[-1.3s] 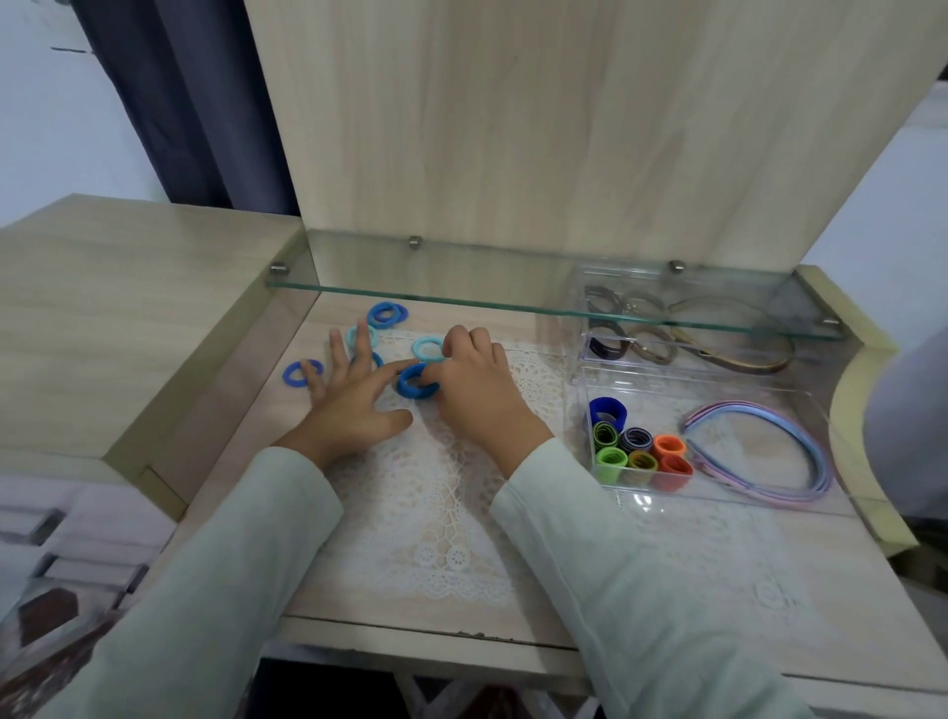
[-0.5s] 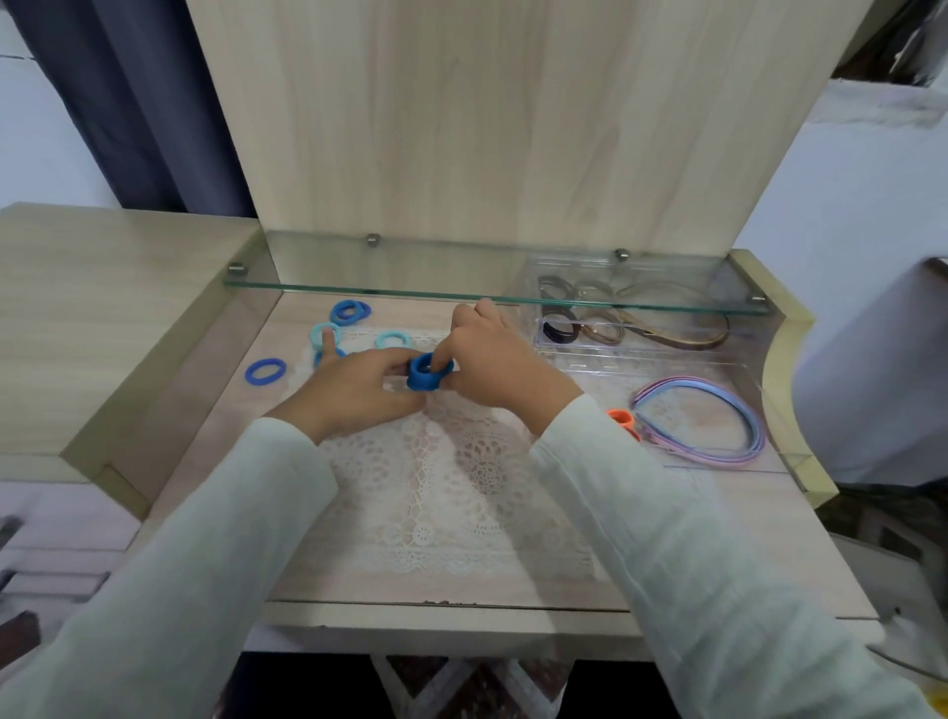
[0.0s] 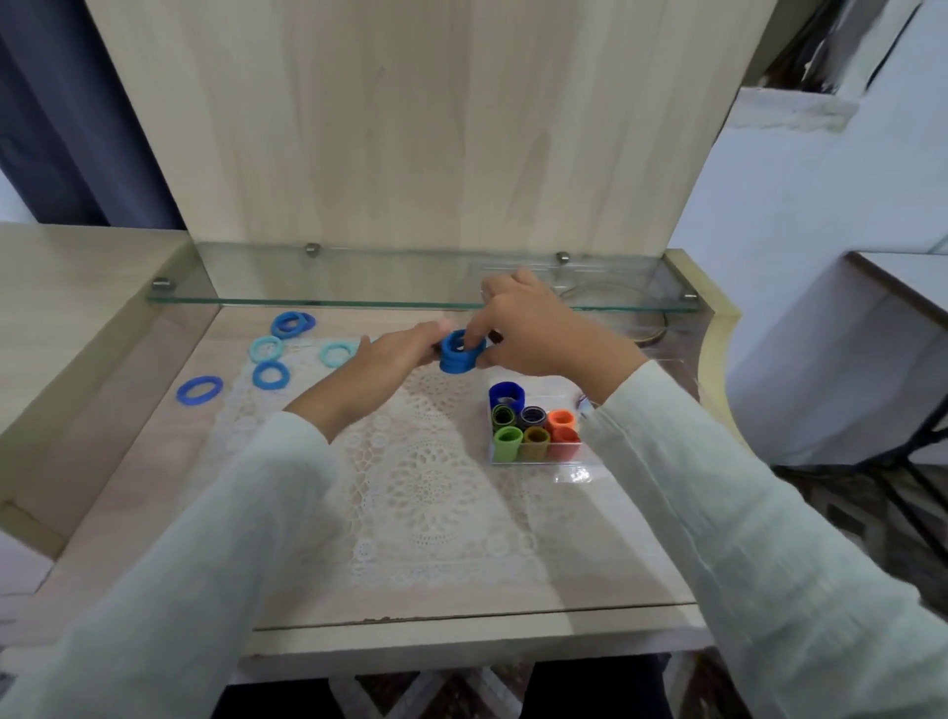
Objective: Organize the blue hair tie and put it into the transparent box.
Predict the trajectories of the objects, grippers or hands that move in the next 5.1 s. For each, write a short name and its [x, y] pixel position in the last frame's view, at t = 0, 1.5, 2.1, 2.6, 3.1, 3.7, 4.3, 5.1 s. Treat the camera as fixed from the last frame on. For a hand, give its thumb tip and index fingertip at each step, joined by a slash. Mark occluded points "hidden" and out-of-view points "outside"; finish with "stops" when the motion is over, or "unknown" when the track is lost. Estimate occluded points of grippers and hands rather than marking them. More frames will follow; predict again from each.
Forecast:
stack of blue hair ties: [461, 351] [545, 396] stops
left hand: [447, 317]/[475, 340] [517, 397]/[529, 374] [527, 406]/[527, 377] [525, 406]/[526, 374] [528, 403]/[525, 373] [539, 424]/[523, 369] [546, 449]/[527, 371] [538, 422]/[514, 344]
right hand: [465, 358]/[452, 340] [565, 393]/[537, 390] [574, 400]/[533, 395] [579, 392]/[529, 394] [596, 387]/[560, 384] [596, 391]/[560, 388] [582, 390]/[560, 386] [583, 387]/[556, 381]

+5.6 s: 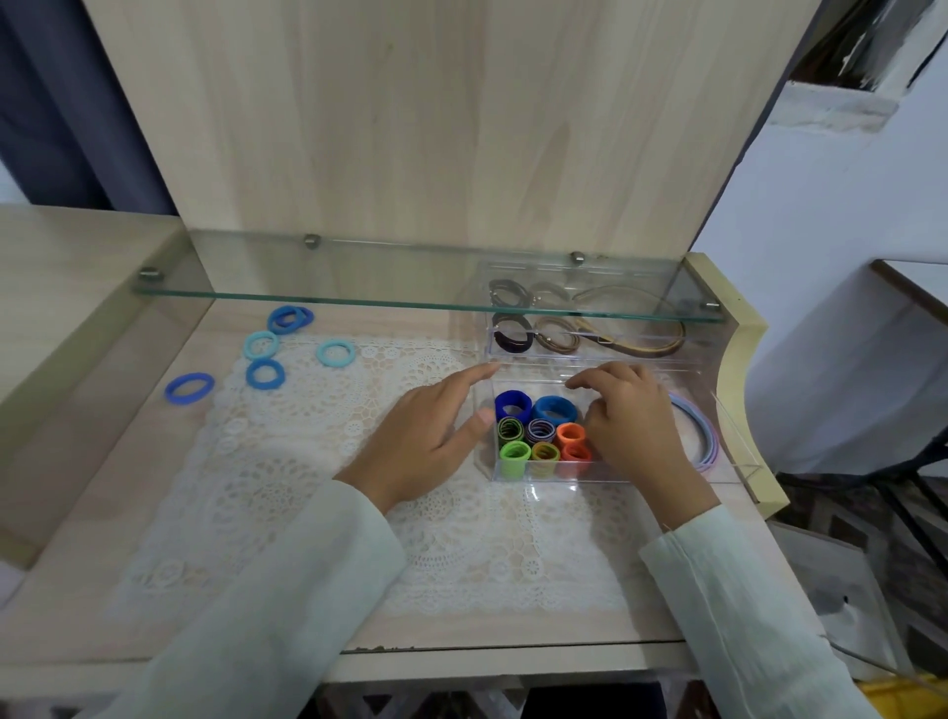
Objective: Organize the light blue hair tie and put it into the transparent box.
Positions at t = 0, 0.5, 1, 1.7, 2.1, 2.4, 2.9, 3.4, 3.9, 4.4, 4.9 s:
blue hair tie: [286, 320] [286, 320] [286, 320] [286, 320] [286, 320] [286, 320] [286, 320] [286, 320] [293, 323] [313, 322] [336, 347]
light blue hair tie: [262, 345] [262, 345] [262, 345] [262, 345] [262, 345] [262, 345] [262, 345] [262, 345] [259, 351] [261, 360] [261, 365]
light blue hair tie: [336, 353] [336, 353] [336, 353] [336, 353] [333, 350] [356, 345] [364, 333] [373, 322] stops
left hand: [491, 407]/[497, 364] [373, 389]/[362, 347] [296, 413]/[275, 386] [289, 412]/[275, 387] [286, 413]/[281, 389] [292, 408]/[293, 383] [245, 377]/[249, 361] [259, 375]/[249, 335] [255, 376]/[251, 352] [254, 382]/[252, 367] [236, 385]/[252, 368]
right hand: [603, 399]/[570, 378] [510, 383]/[497, 352] [384, 426]/[383, 386] [350, 395]/[356, 350] [334, 386]/[319, 344] [345, 372]/[346, 337] [346, 354]/[343, 320] [329, 332]/[300, 306] [322, 333]/[302, 321] [326, 332]/[321, 325] [339, 356]/[343, 347]

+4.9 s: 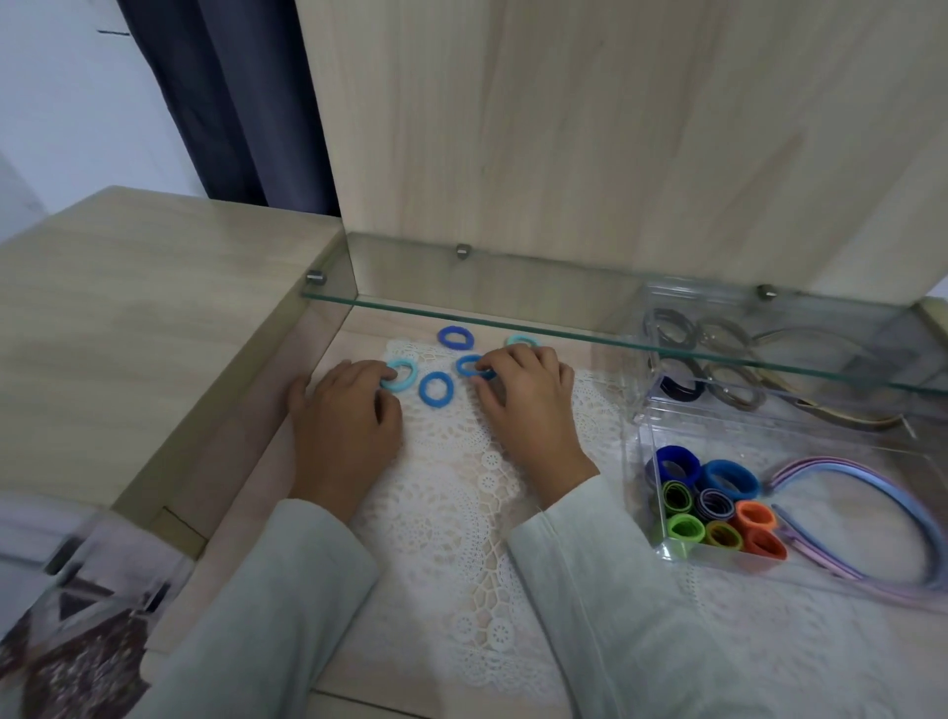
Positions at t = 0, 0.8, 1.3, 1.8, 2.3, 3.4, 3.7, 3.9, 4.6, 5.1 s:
blue hair tie: [474, 366] [477, 378] [439, 374] [433, 381] stops
light blue hair tie: [398, 375] [401, 376] [400, 375] [399, 373] [400, 373] [404, 367] [401, 350] [424, 358] [439, 374] [439, 375]
left hand: [376, 395]/[391, 379] [382, 387]/[391, 381] [389, 389]/[392, 383] [390, 389]/[396, 376] [391, 389]/[396, 378] [390, 374]/[396, 373] [390, 359]/[396, 361] [414, 377]/[420, 375] [430, 394]/[432, 384] [425, 394]/[429, 387]
right hand: [477, 376]/[481, 367] [482, 390]/[481, 380] [443, 394]/[445, 388] [437, 397]/[440, 389] [461, 375]/[457, 363] [492, 370]/[500, 350] stops

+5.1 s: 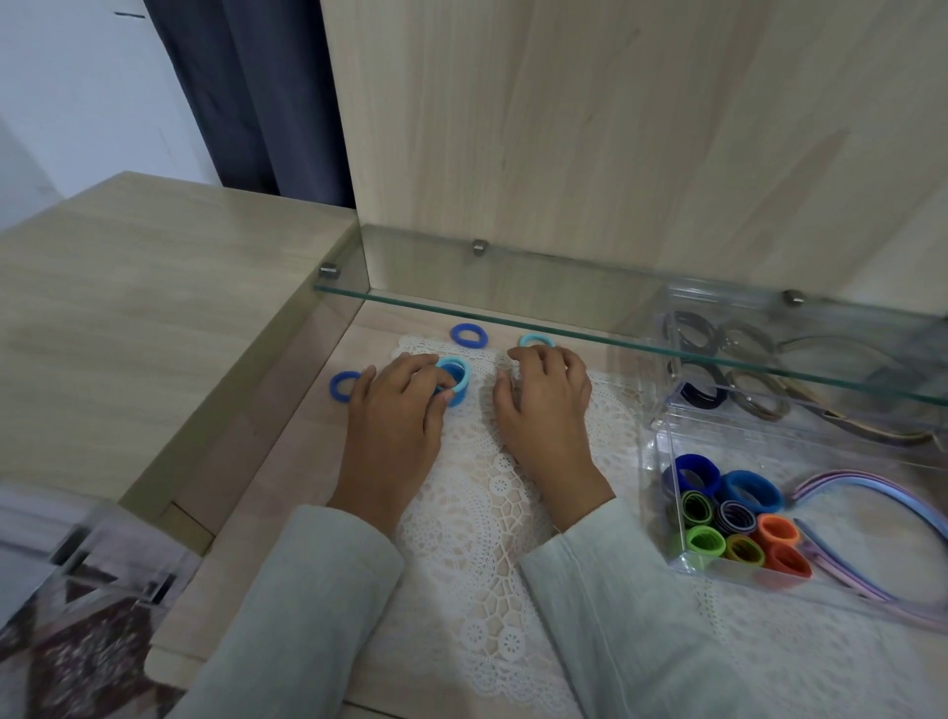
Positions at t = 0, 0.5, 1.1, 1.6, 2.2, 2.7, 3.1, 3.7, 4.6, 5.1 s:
blue hair tie: [456, 384] [456, 384] [456, 384] [447, 384] [448, 392] [474, 437] [566, 443] [730, 439] [707, 436] [696, 438]
blue hair tie: [456, 393] [456, 393] [456, 393] [448, 390] [449, 396] [473, 441] [563, 448] [726, 443] [706, 441] [695, 443]
light blue hair tie: [452, 374] [451, 373] [449, 375] [449, 377] [450, 386] [475, 431] [569, 438] [735, 436] [714, 431] [702, 433]
left hand: [438, 392]/[442, 385] [433, 380]/[439, 362] [405, 397]/[410, 338] [412, 396]/[414, 342] [414, 407]/[427, 343] [436, 419]/[470, 370] [510, 444]/[577, 412] [658, 461]/[718, 408] [656, 451]/[684, 416] [653, 459]/[679, 438]
right hand: [506, 369]/[514, 349] [506, 370]/[513, 347] [461, 396]/[457, 368] [446, 404]/[453, 389] [452, 397]/[451, 391] [477, 438]/[464, 419] [581, 442]/[553, 425] [790, 436]/[754, 429] [741, 440]/[702, 417] [717, 443]/[694, 426]

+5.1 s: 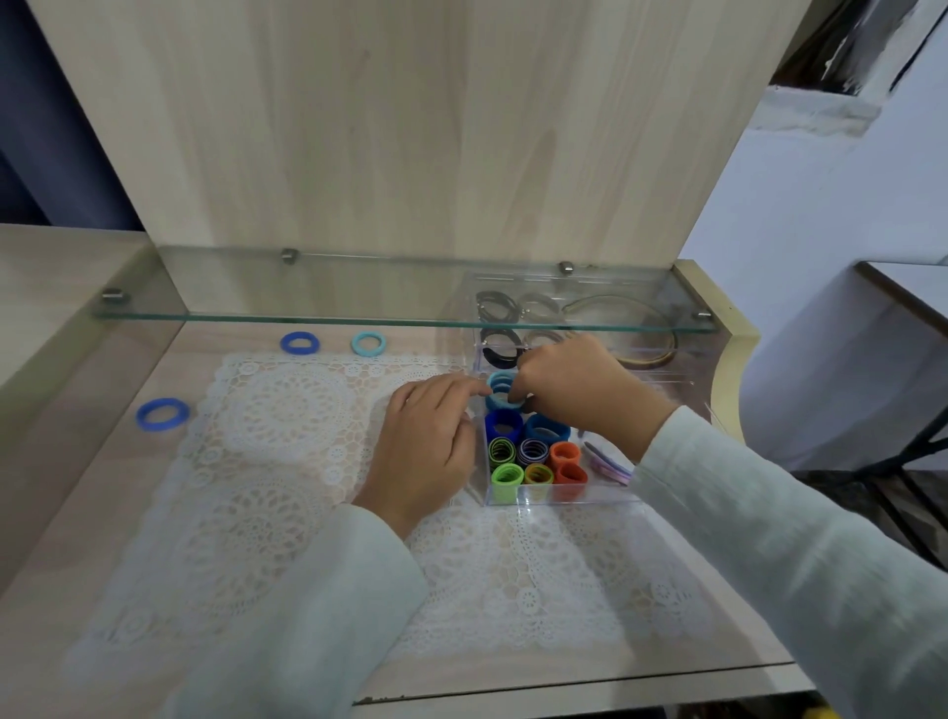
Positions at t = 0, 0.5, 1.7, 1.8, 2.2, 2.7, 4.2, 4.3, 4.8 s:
left hand: [460, 417]/[485, 395] [460, 420]/[489, 407] [470, 429]/[493, 417] [470, 429]/[493, 416] [470, 427]/[491, 415] [470, 430]/[496, 408] [454, 427]/[477, 399] stops
right hand: [521, 394]/[506, 385] [521, 378]/[497, 367] [522, 378]/[500, 372] [524, 374]/[504, 365] [514, 390]/[484, 382] [548, 380]/[525, 384] [528, 399]/[523, 392] [529, 399]/[521, 394] [542, 396]/[525, 387]

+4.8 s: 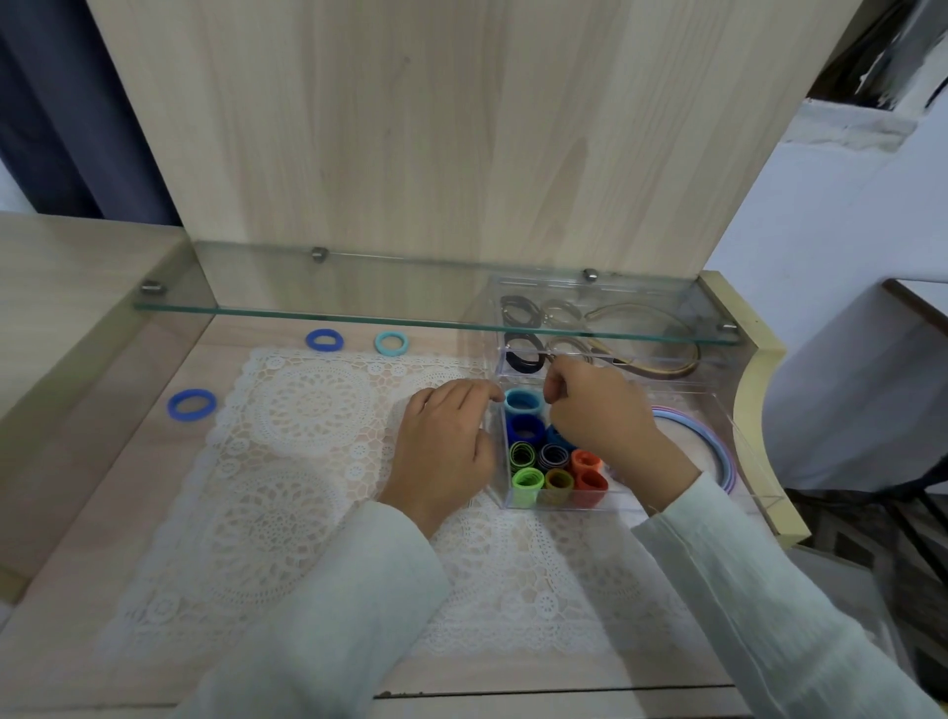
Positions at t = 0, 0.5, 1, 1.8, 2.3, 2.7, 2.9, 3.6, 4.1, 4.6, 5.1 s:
dark blue hair tie: [191, 405] [191, 405] [191, 405] [191, 405] [191, 405] [191, 405] [195, 392] [215, 381] [311, 390] [324, 396] [324, 396]
left hand: [473, 429]/[499, 401] [466, 427]/[499, 400] [431, 425]/[456, 400] [330, 425]/[317, 380] [292, 411]/[262, 391] [264, 413]/[241, 376] [233, 407]/[233, 370] [211, 407]/[210, 398] [289, 405]/[302, 400] [284, 380]/[292, 346] [299, 360]/[310, 347]
right hand: [564, 401]/[547, 392] [556, 402]/[548, 395] [536, 389]/[543, 373] [373, 426]/[400, 378] [371, 413]/[393, 368] stops

